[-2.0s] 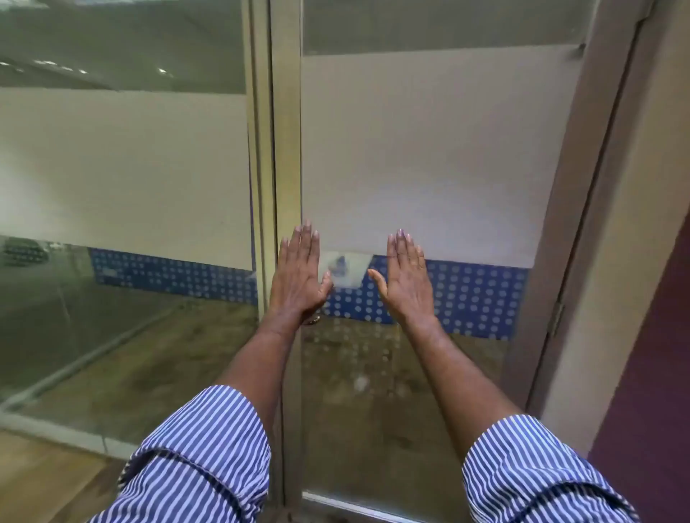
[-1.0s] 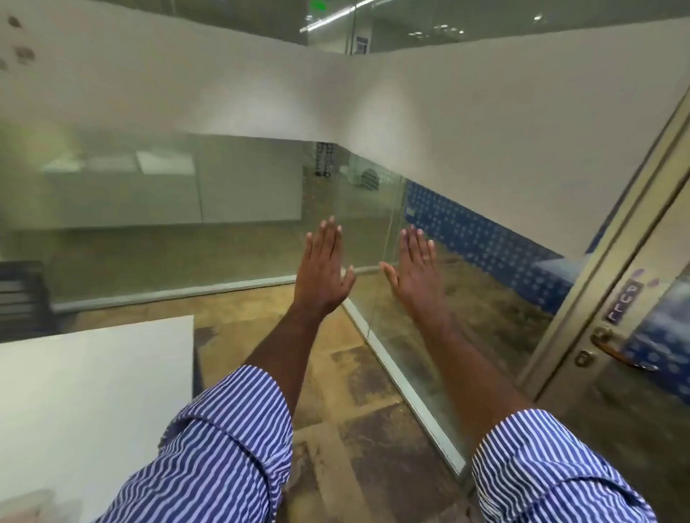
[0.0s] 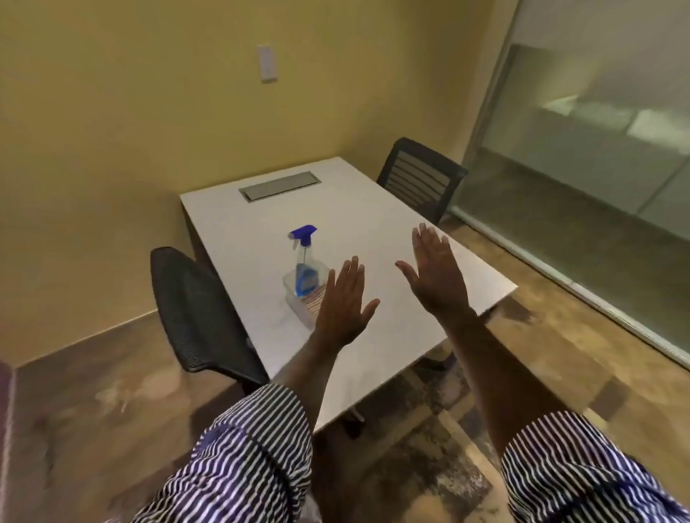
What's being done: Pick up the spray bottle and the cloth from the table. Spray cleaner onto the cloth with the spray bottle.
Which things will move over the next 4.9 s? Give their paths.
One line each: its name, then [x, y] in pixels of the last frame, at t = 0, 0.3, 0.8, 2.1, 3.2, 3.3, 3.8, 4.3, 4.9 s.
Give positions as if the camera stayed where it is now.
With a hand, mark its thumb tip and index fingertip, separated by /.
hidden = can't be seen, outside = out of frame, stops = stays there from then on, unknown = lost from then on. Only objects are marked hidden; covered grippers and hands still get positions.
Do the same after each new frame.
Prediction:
spray bottle with blue nozzle: [306, 265] [306, 265] [306, 265] [299, 213] [321, 198] [321, 199] [334, 193] [320, 195] [305, 159]
red and white striped cloth: [314, 303] [314, 303] [314, 303] [327, 292] [329, 307] [329, 309] [308, 290] [256, 165] [232, 92]
left hand: [377, 298]/[361, 267] [303, 292]/[286, 268] [296, 280]/[285, 274] [310, 278]/[315, 287] [314, 292]/[310, 303] [315, 298]/[307, 303] [300, 284]/[296, 288] [242, 155]/[245, 161] [210, 72]/[217, 87]
right hand: [399, 261]/[416, 231] [346, 259]/[355, 230] [318, 258]/[322, 240] [291, 185]/[288, 181] [309, 165]/[313, 158] [311, 166]/[315, 159] [320, 158]/[324, 146] [290, 152]/[288, 148] [265, 99]/[265, 101]

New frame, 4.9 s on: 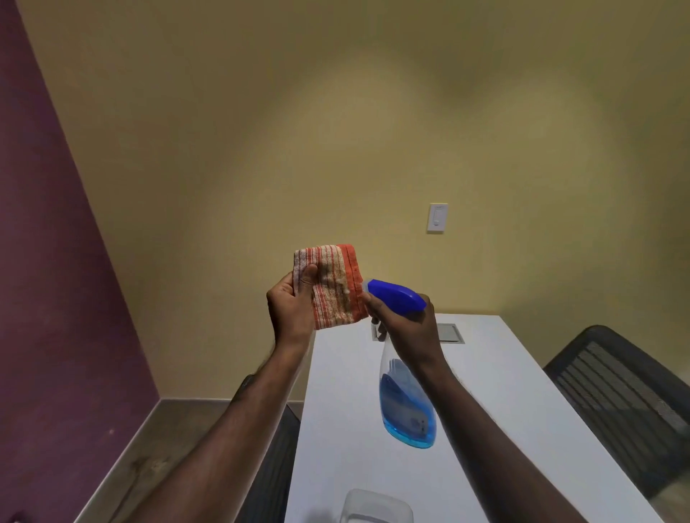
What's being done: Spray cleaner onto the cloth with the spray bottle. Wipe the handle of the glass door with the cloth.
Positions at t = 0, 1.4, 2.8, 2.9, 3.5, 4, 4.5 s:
spray bottle with blue nozzle: [404, 372] [415, 377] [380, 478] [376, 487] stops
red and white striped cloth: [331, 286] [331, 312] [311, 377] [314, 375] [370, 336] [483, 376] hidden
left hand: [316, 264]/[321, 276] [314, 291]/[320, 297] [296, 358]/[300, 361] [299, 356]/[304, 358] [356, 324]/[362, 326] [464, 340]/[479, 347] unknown
right hand: [367, 299]/[374, 295] [377, 306]/[382, 308] [365, 470]/[356, 435] [375, 477]/[360, 430] [374, 389]/[365, 342] [472, 413]/[497, 380] unknown

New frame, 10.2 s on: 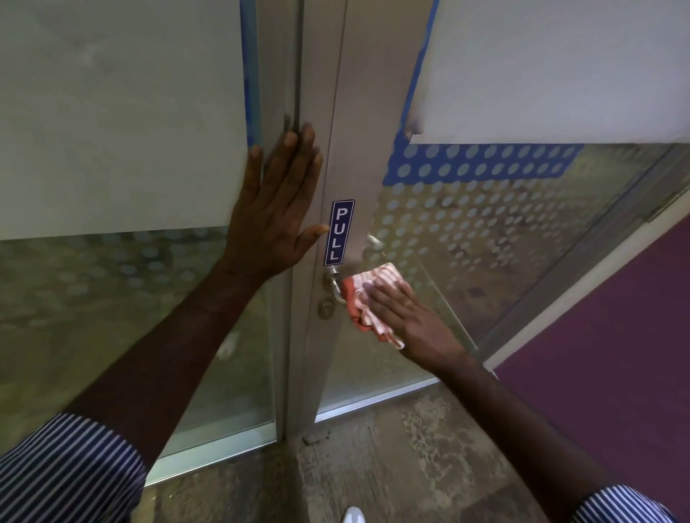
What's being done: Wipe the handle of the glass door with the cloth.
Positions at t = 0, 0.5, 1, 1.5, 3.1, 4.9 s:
red and white striped cloth: [373, 300] [367, 312] [361, 325] [338, 293] [349, 297] [389, 313]

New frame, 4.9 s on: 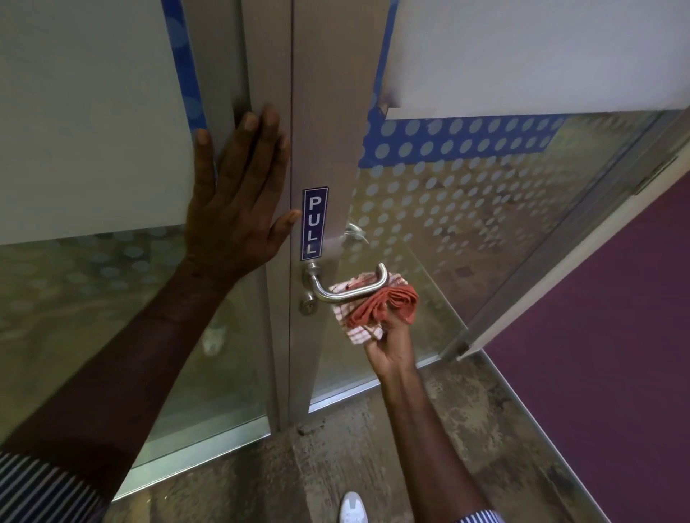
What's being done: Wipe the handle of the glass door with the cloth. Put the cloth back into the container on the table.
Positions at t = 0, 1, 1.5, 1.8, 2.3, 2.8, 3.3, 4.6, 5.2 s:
red and white striped cloth: [374, 305] [345, 301] [346, 296] [389, 278] [340, 345] [309, 273] [356, 264] [415, 220] [402, 344]
left hand: [297, 200]/[275, 131] [296, 194]/[276, 126] [296, 200]/[275, 129] [298, 200]/[278, 130] [299, 202]/[277, 133] [297, 197]/[278, 129] [295, 204]/[282, 136] [341, 245]/[308, 174] [389, 269]/[372, 259]
right hand: [372, 308]/[369, 294] [333, 316]/[330, 281] [345, 304]/[328, 283] [386, 285]/[382, 268] [347, 350]/[351, 328] [311, 287]/[315, 260] [371, 256]/[357, 247] [511, 71]/[486, 63] outside

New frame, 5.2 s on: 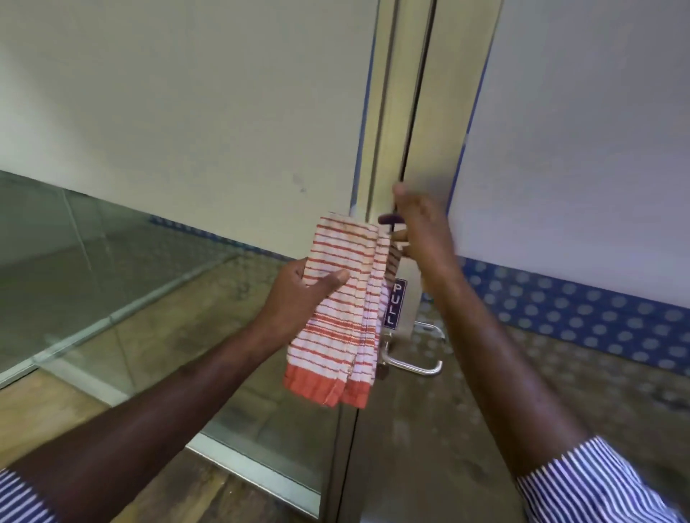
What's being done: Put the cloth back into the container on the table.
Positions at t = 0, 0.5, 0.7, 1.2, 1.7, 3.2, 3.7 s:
red and white striped cloth: [343, 308] [272, 277] [217, 256] [116, 226] outside hidden hidden
left hand: [344, 271]/[344, 269] [264, 253]/[270, 240] [198, 243]/[210, 219] [34, 177]/[84, 195] outside unknown
right hand: [394, 187]/[388, 194] [279, 259]/[287, 245] [235, 239]/[237, 219] [146, 205]/[125, 196] [8, 215]/[11, 218] unknown

